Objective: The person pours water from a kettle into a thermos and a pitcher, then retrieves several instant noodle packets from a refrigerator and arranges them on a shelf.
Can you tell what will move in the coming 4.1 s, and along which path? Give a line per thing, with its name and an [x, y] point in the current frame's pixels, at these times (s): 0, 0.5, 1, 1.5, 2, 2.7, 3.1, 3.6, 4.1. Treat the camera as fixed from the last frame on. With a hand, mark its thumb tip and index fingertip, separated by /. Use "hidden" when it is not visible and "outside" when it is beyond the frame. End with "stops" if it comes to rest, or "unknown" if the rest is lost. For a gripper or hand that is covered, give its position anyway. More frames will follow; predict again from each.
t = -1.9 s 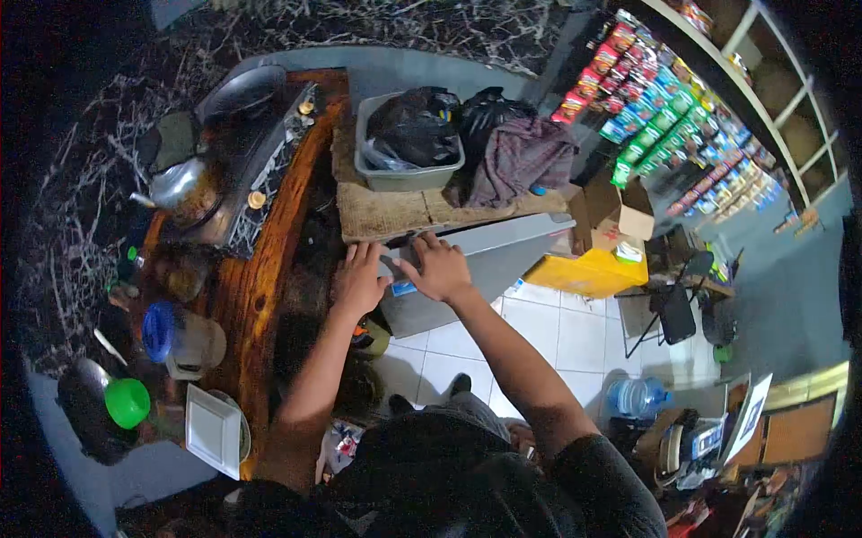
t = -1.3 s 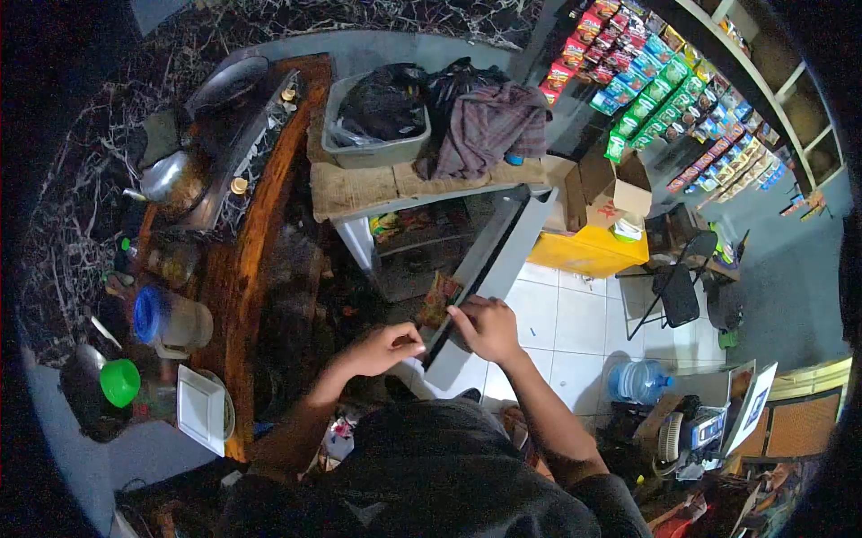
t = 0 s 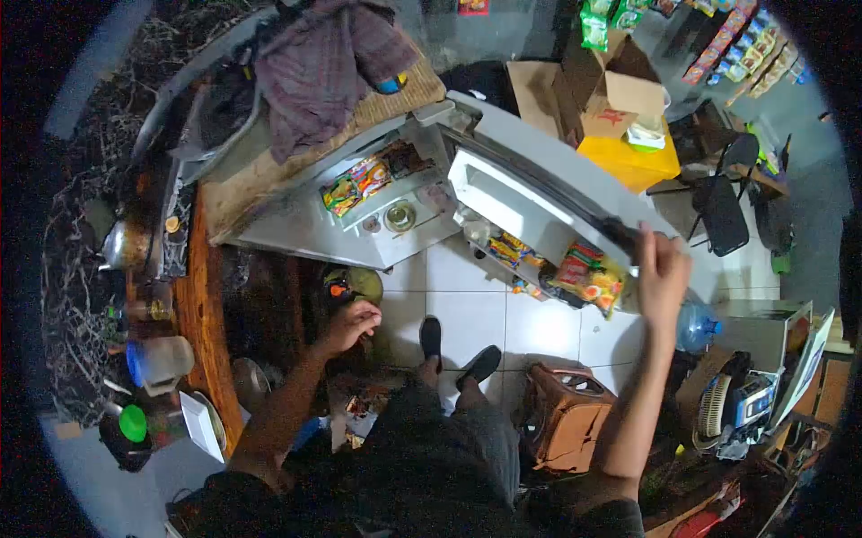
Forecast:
green Soto Mie noodle packet: [337, 199] [337, 199] [340, 194] [347, 195] [384, 229] [429, 250] [435, 267] [387, 328] outside
yellow Ayam Bawang noodle packet: hidden hidden hidden hidden [342, 192] [343, 193] [350, 196] [344, 285] [295, 325]
left hand: [378, 319]/[378, 317] [344, 212]/[334, 203] [342, 211]/[329, 197] [351, 211]/[336, 188] [386, 251]/[371, 222] [340, 207]/[341, 215] [345, 209]/[343, 209] [339, 299]/[326, 283] [297, 329]/[280, 312]
right hand: [643, 231]/[645, 245] [444, 309]/[443, 304] [416, 323]/[413, 309] [417, 309]/[418, 299] [413, 277]/[418, 269] [444, 260]/[446, 256] [454, 276]/[453, 273] [424, 377]/[425, 315] outside

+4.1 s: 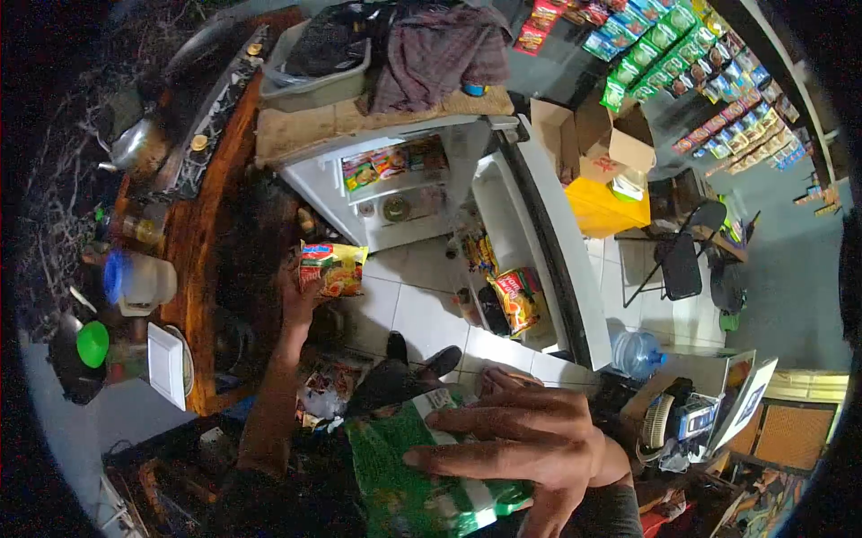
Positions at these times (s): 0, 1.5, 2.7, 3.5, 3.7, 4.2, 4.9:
green Soto Mie noodle packet: [431, 464] [623, 299] [757, 219] [795, 174] [798, 159] hidden hidden
yellow Ayam Bawang noodle packet: [331, 269] [530, 219] [747, 165] [782, 142] [786, 131] hidden hidden
left hand: [319, 277]/[300, 260] [500, 227]/[503, 178] [742, 163]/[741, 147] [778, 148]/[779, 132] [785, 139]/[787, 126] unknown
right hand: outside/[430, 455] [642, 321]/[635, 299] [767, 232]/[761, 223] [804, 186]/[799, 175] [807, 169]/[801, 157] unknown

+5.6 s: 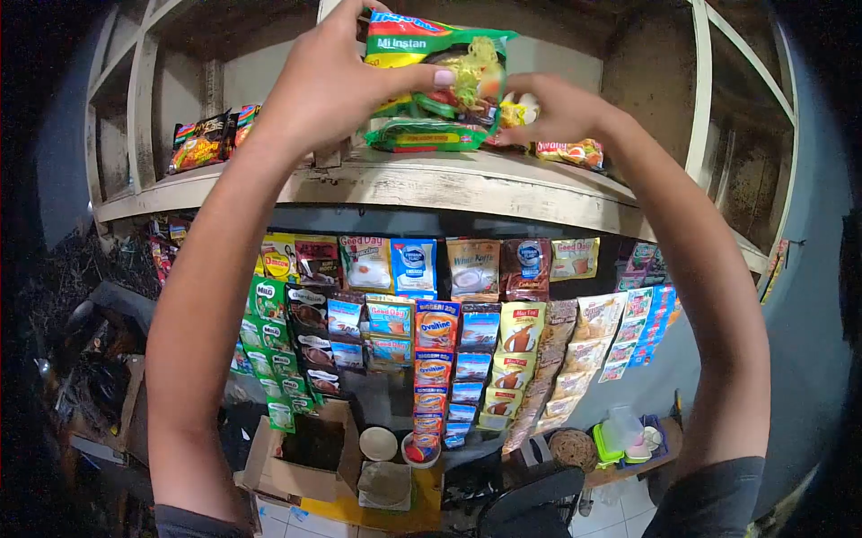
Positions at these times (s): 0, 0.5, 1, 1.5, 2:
green Soto Mie noodle packet: [436, 73] [412, 86] [437, 114] [415, 116] [423, 116]
green noodle packet with yellow label: [426, 136] [406, 136] hidden hidden hidden
left hand: [447, 77]/[394, 25] [418, 83]/[371, 26] [425, 115]/[399, 76] [399, 113]/[415, 86] [381, 139]/[425, 83]
right hand: [509, 123]/[499, 90] [446, 93]/[435, 78] [440, 81]/[433, 78] [542, 115]/[537, 102] [555, 143]/[546, 103]

